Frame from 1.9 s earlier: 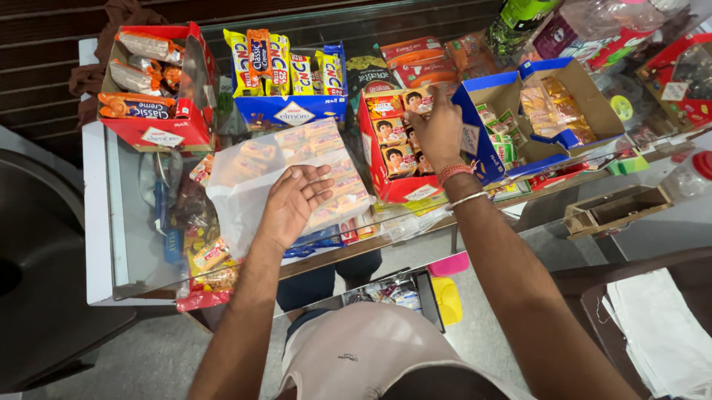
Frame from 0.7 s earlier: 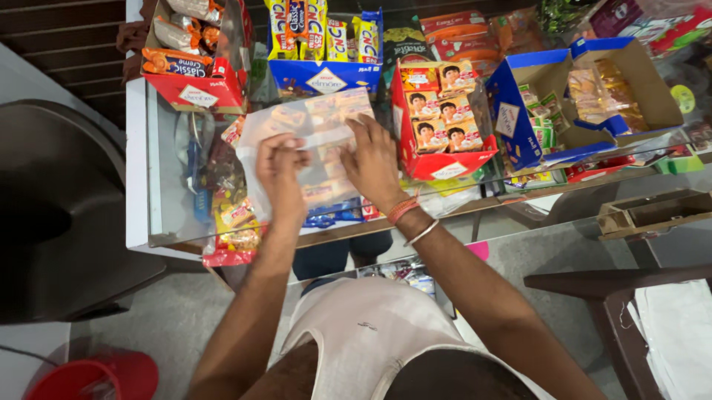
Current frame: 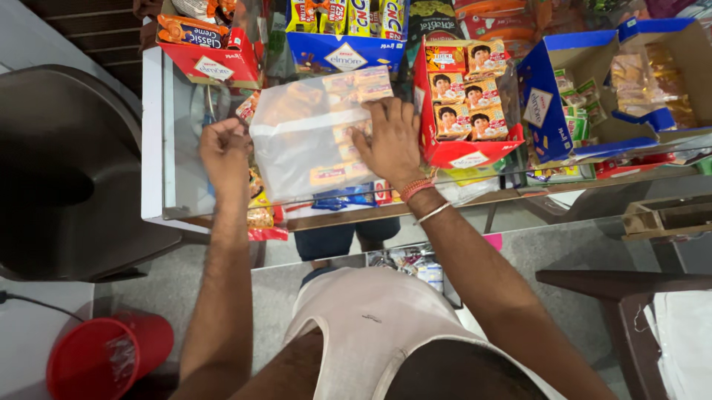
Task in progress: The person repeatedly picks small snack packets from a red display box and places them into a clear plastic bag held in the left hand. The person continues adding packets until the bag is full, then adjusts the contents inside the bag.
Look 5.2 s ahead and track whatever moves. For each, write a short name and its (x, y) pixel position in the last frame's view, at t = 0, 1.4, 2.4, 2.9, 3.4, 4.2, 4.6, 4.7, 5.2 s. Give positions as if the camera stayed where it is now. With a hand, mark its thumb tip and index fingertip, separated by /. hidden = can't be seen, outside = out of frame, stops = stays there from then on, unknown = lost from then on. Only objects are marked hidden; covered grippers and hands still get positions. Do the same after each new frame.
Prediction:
clear plastic bag of biscuit packets: (320, 136) (325, 136) (318, 134) (321, 134) (322, 133) (327, 138) (333, 134) (332, 133) (344, 131)
small orange biscuit packet: hidden (329, 126) (350, 115) (351, 117) (351, 114) (366, 109) (381, 102) (384, 108) (518, 58)
small orange biscuit packet: hidden hidden hidden hidden (229, 145) (238, 124) (273, 135) stops
small orange biscuit packet: hidden hidden hidden hidden hidden (258, 99) (305, 129) (312, 136) (310, 136)
left hand: (239, 130)/(235, 125) (324, 140)/(316, 101) (242, 130)/(232, 116) (239, 112)/(242, 101) (245, 146)/(217, 133) (240, 117)/(240, 95) (254, 127)/(280, 116) (256, 133)/(283, 121) (247, 135)/(283, 122)
right hand: (352, 132)/(366, 105) (351, 145)/(351, 101) (342, 131)/(361, 107) (343, 132)/(363, 108) (346, 131)/(364, 105) (355, 124)/(374, 90) (374, 108)/(397, 63) (378, 115)/(397, 67) (522, 62)/(536, 56)

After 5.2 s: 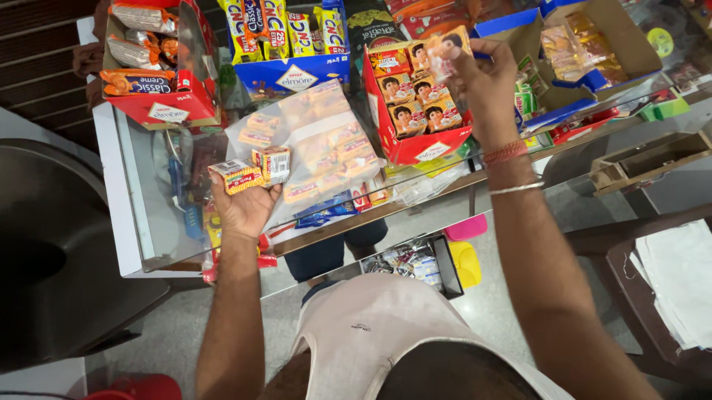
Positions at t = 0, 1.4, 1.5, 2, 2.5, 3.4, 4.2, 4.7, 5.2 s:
small orange biscuit packet: (447, 52) (430, 83) (430, 83) (432, 86) (429, 81) stops
small orange biscuit packet: (273, 164) (277, 166) (278, 166) (279, 166) (279, 164) (277, 165) (277, 169) (280, 172) (291, 165)
right hand: (453, 56)/(465, 47) (431, 81)/(451, 62) (430, 80)/(450, 63) (435, 87)/(445, 62) (429, 86)/(442, 61) (286, 176)/(283, 135) (284, 181)/(277, 149) (287, 190)/(276, 156) (303, 174)/(292, 151)

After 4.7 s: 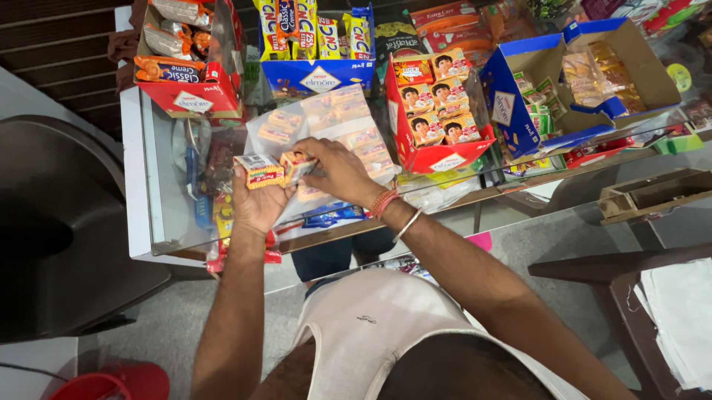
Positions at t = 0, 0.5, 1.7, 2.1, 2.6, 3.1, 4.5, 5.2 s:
small orange biscuit packet: (297, 164) (309, 159) (325, 151) (347, 136) (401, 118) (434, 114) (463, 117) (463, 117)
left hand: (233, 168)/(266, 156) (240, 162)/(274, 155) (243, 165)/(280, 153) (248, 162)/(288, 149) (250, 161)/(286, 150) (247, 159)/(287, 145) (250, 160)/(286, 146) (251, 160)/(281, 152)
right hand: (304, 183)/(296, 149) (320, 169)/(313, 144) (338, 146)/(332, 132) (364, 130)/(353, 115) (421, 114)/(414, 94) (453, 119)/(452, 86) (469, 111)/(487, 112) (464, 115)/(480, 109)

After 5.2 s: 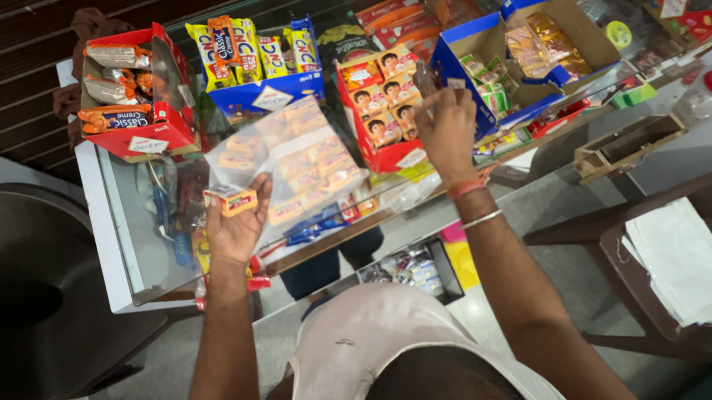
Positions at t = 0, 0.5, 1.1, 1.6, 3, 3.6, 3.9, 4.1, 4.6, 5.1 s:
small orange biscuit packet: (231, 200) (266, 177) (292, 166) (325, 157) (367, 70) (361, 69) stops
left hand: (212, 197)/(244, 181) (290, 194)/(257, 158) (308, 192)/(275, 144) (332, 184)/(297, 136) (249, 204)/(227, 191) (249, 204)/(251, 194) (248, 195)/(252, 187) (241, 190)/(237, 179) (254, 200)/(254, 190) (259, 203)/(261, 193)
right hand: (415, 110)/(430, 102) (333, 163)/(338, 133) (306, 191)/(301, 143) (347, 160)/(331, 131) (359, 81)/(393, 62) (304, 175)/(309, 141) (310, 178)/(317, 148) (315, 175)/(321, 146) (331, 167)/(327, 145) (332, 165)/(328, 145)

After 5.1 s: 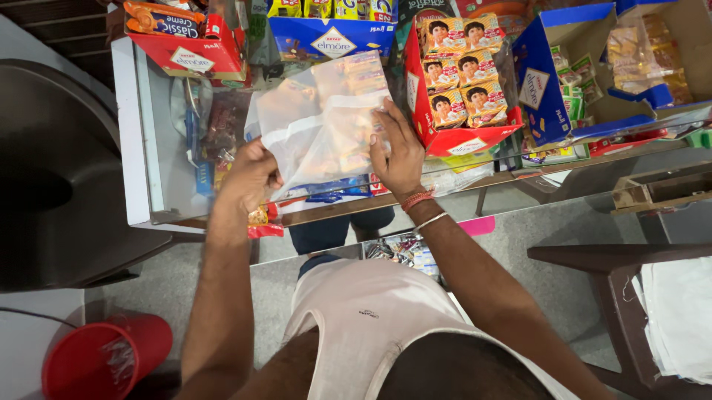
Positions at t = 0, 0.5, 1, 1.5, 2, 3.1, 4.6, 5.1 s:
left hand: (286, 154)/(291, 144) (301, 163)/(304, 141) (321, 165)/(324, 151) (308, 159)/(310, 145) (303, 158)/(309, 151) (309, 142)/(312, 137) (285, 147)/(279, 132) (214, 144)/(203, 134)

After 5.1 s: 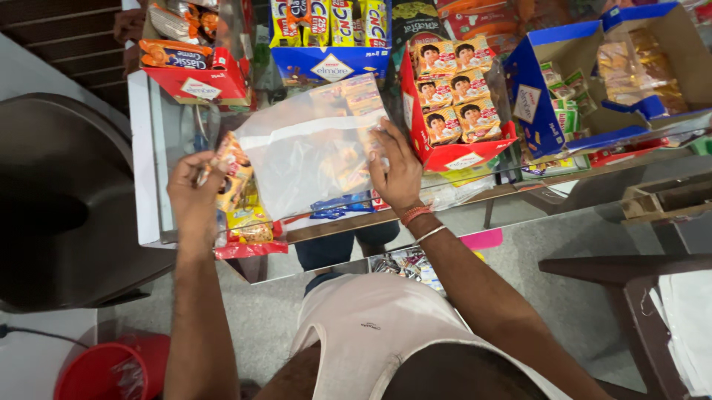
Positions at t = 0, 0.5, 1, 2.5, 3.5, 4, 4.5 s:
clear plastic bag of biscuit packets: (311, 144) (322, 145) (318, 147) (329, 145) stops
small orange biscuit packet: (233, 156) (261, 130) (323, 124) (439, 0) (423, 6) (436, 1) (467, 79)
small orange biscuit packet: (228, 189) (251, 174) (304, 164) (287, 163) stops
left hand: (223, 165)/(213, 156) (241, 144)/(230, 134) (301, 132)/(295, 126) (282, 136)/(280, 132) stops
right hand: (375, 152)/(374, 131) (372, 151)/(372, 131) (372, 140)/(366, 131) outside outside outside (485, 54)/(490, 59)

